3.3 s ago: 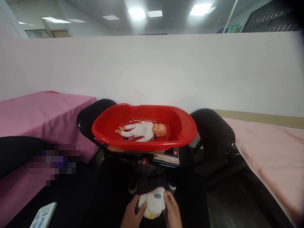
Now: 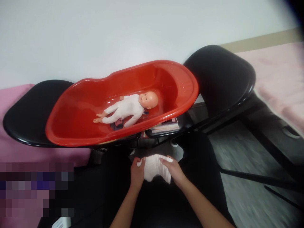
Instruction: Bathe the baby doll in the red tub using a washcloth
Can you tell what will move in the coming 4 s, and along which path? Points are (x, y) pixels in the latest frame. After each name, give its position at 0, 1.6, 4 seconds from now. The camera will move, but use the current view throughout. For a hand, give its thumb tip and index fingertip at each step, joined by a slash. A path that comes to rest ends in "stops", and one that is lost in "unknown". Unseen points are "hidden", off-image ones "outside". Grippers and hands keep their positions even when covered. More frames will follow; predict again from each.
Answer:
right hand: (161, 158)/(162, 157) (156, 165)/(158, 165) (162, 159)/(163, 158)

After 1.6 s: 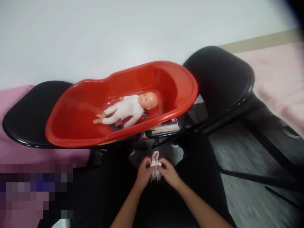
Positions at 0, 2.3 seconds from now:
right hand: (156, 166)/(158, 166) (162, 160)/(163, 159)

